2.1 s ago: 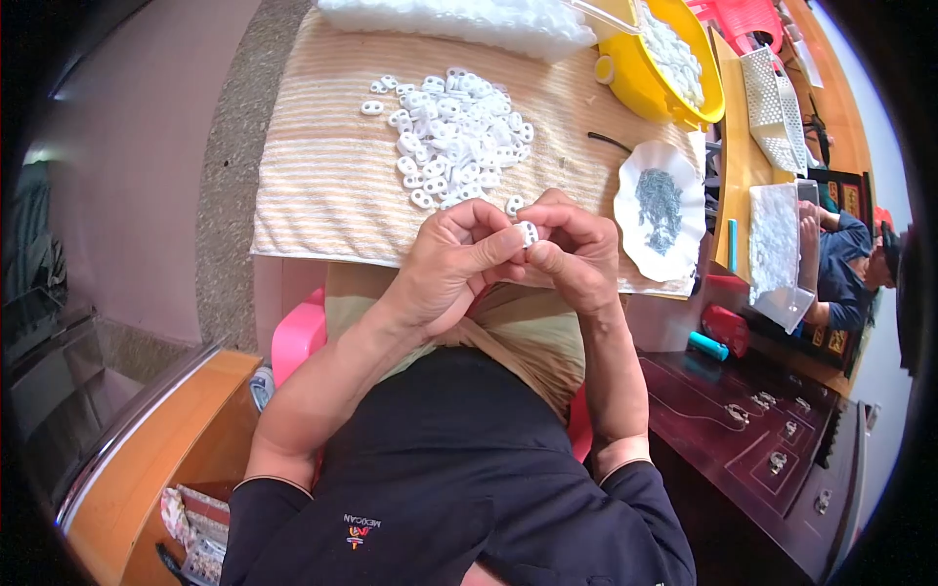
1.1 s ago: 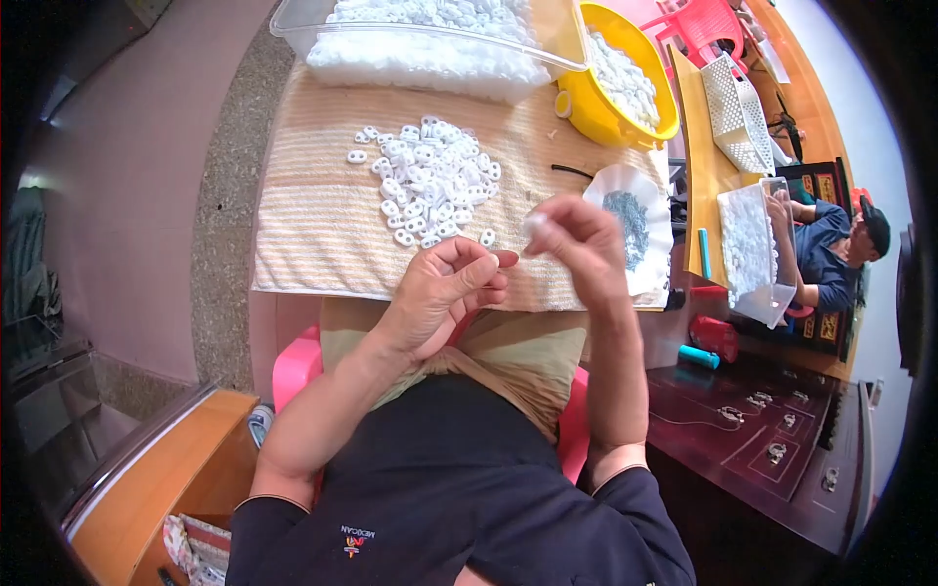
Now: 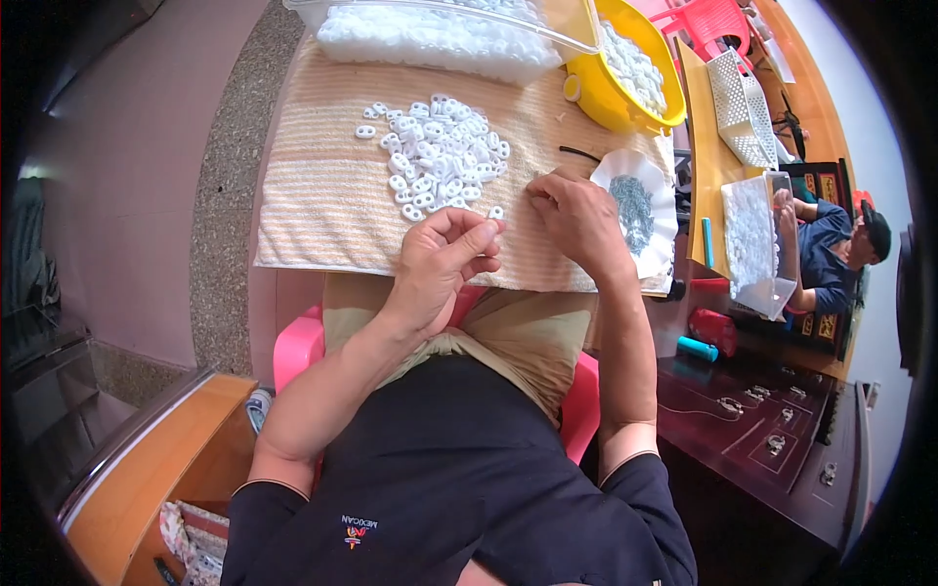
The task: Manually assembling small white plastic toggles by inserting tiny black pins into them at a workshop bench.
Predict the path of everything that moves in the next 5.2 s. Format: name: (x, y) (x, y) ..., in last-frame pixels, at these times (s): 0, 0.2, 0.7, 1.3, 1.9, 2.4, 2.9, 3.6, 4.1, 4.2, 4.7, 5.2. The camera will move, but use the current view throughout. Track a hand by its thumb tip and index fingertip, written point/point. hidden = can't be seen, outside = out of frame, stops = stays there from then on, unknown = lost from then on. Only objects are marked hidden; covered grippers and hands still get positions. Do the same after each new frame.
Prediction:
small white toggle plunger: hidden hidden hidden hidden (514, 245) (509, 241) (501, 235) stops
left hand: (487, 225)/(488, 227) (456, 205)/(454, 204) (459, 208)/(455, 207) (470, 206)/(473, 203) (503, 248)/(502, 242) (503, 247)/(511, 231) (499, 239)/(499, 227) (495, 237)/(497, 232) (491, 234)/(490, 228) stops
right hand: (541, 199)/(538, 190) (540, 202)/(537, 192) (507, 181)/(506, 169) (507, 202)/(508, 194) (551, 226)/(553, 218) (539, 195)/(536, 192) (554, 206)/(546, 196) (512, 239)/(508, 239) (511, 241)/(504, 234) (513, 241)/(506, 231) (517, 235)/(509, 229) (521, 234)/(512, 229)

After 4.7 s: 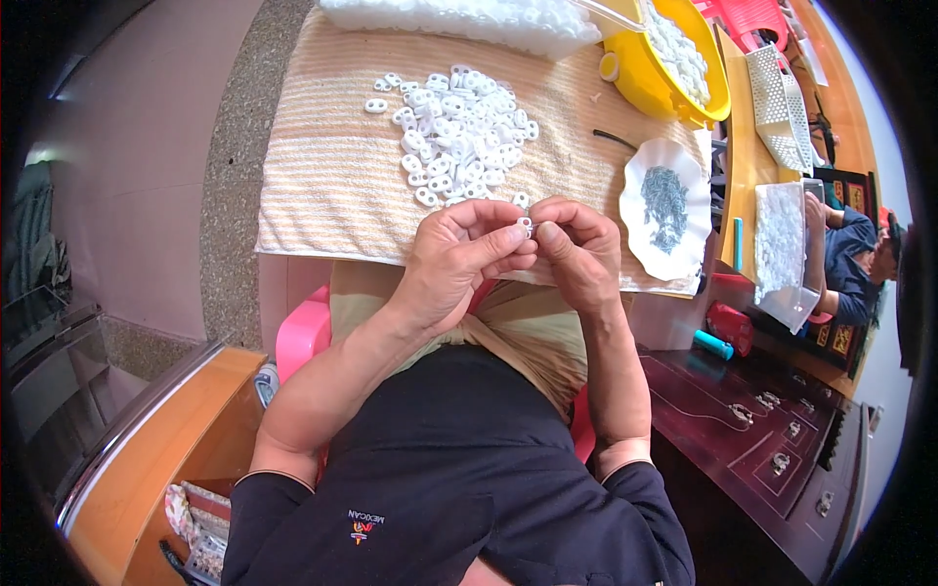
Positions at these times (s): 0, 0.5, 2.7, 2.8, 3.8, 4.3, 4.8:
white two-hole toggle housing: (532, 130) (532, 130) (532, 130) (532, 130) (545, 184) (539, 202) (547, 208)
right hand: (541, 227)/(533, 219) (546, 226)/(536, 220) (556, 170)/(556, 155) (556, 161)/(555, 143) (548, 193)/(546, 171) (541, 215)/(538, 181) (544, 215)/(544, 196)

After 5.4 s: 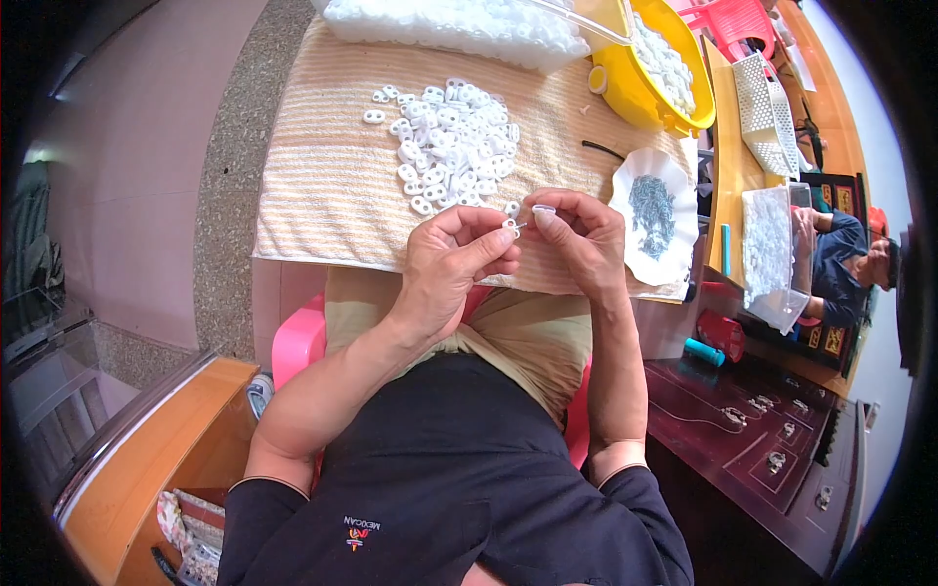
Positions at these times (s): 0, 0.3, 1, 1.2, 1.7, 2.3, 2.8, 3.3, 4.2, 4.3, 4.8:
white two-hole toggle housing: (544, 211) (545, 210) (535, 220) (535, 221) (533, 225) (535, 228) (533, 231) (529, 233) stops
right hand: (540, 215)/(536, 201) (542, 215)/(537, 197) (537, 234)/(533, 198) (538, 236)/(533, 201) (538, 238)/(530, 205) (541, 240)/(532, 207) (539, 245)/(529, 212) (534, 247)/(524, 214) stops

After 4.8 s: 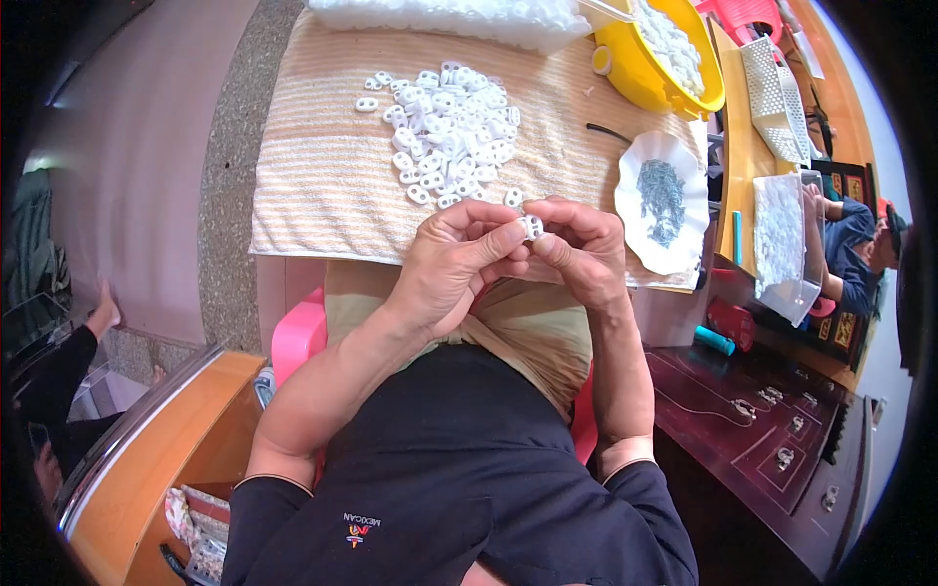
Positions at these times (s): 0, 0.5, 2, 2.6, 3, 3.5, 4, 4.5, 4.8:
small white toggle plunger: hidden hidden hidden hidden hidden hidden (524, 197) (521, 226) (525, 231)
left hand: (509, 226)/(514, 215) (511, 233)/(509, 227) (526, 245)/(529, 235) (536, 248)/(537, 245) (539, 250)/(538, 250) (538, 248)/(536, 247) (516, 221)/(518, 212) (515, 224)/(517, 229) (519, 230)/(517, 227)
right hand: (537, 242)/(526, 207) (535, 248)/(527, 212) (727, 101)/(734, 97) (568, 170)/(572, 148) (522, 179)/(518, 159) (509, 169)/(507, 162) (531, 205)/(530, 197) (569, 192)/(573, 178) (579, 152)/(575, 141)

